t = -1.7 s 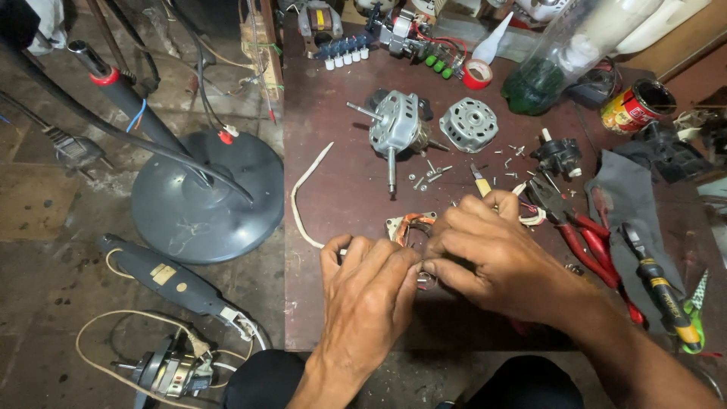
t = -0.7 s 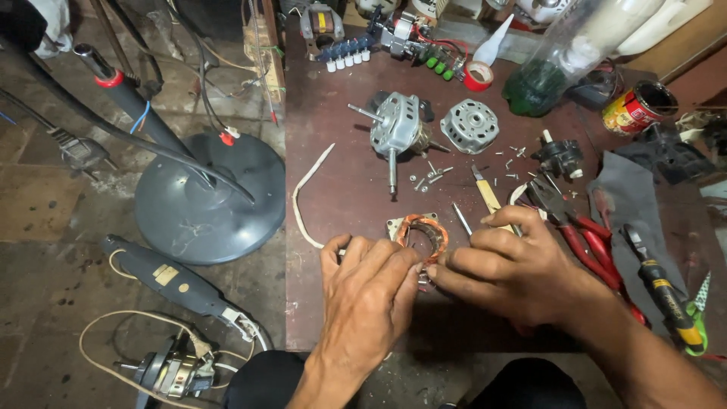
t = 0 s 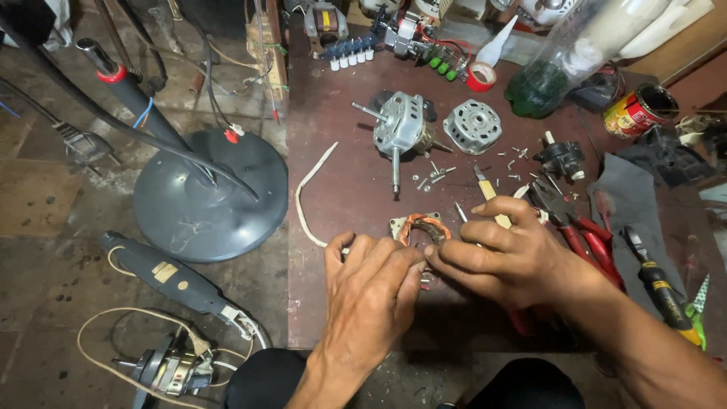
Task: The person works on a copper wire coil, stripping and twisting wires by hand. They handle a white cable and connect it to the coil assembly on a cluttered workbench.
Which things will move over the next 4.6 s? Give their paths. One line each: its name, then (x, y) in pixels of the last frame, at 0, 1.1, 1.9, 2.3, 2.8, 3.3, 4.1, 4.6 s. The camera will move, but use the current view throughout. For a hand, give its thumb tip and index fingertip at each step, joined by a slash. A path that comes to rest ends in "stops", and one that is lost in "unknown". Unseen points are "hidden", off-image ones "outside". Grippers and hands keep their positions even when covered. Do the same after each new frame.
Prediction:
right hand: (455, 259)/(431, 255) (435, 263)/(446, 273) (443, 267)/(441, 255) (442, 257)/(438, 252) (434, 249)/(464, 262) (429, 245)/(457, 262) (444, 263)/(433, 251) (429, 259)/(438, 254)

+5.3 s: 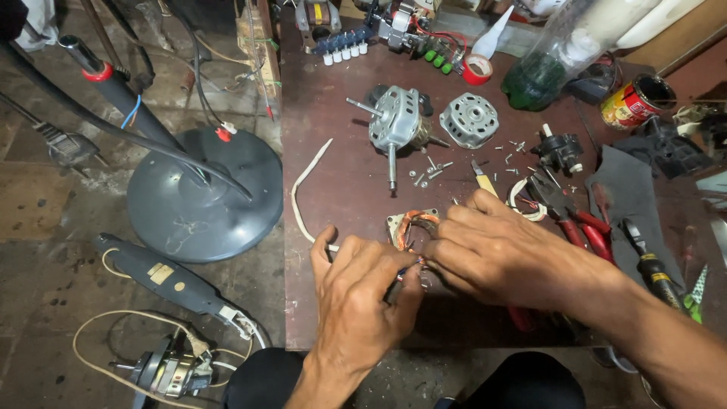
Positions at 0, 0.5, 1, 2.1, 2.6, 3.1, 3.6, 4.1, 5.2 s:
left hand: (418, 266)/(416, 265) (417, 267)/(416, 266) (414, 264)/(415, 260) (418, 267)/(417, 266) (417, 263)/(416, 262) (420, 264)/(417, 263) (421, 265)/(420, 261) (422, 266)/(417, 265) (422, 260)/(426, 252)
right hand: (431, 252)/(457, 264) (418, 253)/(453, 261) (442, 256)/(462, 257) (435, 240)/(456, 255) (451, 249)/(445, 243) (436, 262)/(438, 252) (436, 256)/(437, 254) (448, 263)/(429, 240) (454, 256)/(442, 224)

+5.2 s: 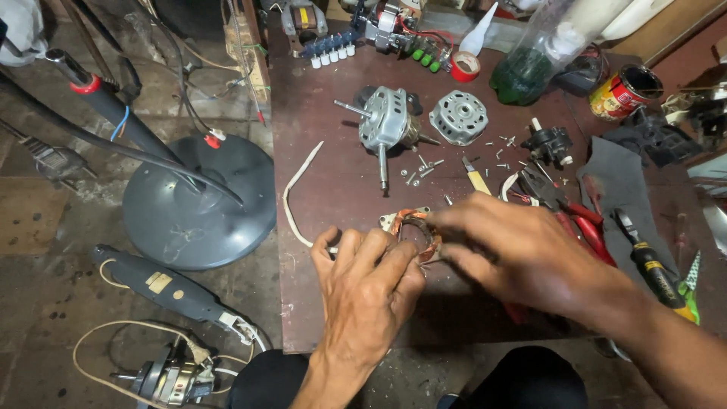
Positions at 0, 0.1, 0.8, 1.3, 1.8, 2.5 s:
right hand: (444, 252)/(430, 221) (453, 249)/(432, 244) (423, 248)/(444, 260) (465, 270)/(436, 258) (435, 258)/(442, 265) (452, 267)/(431, 250)

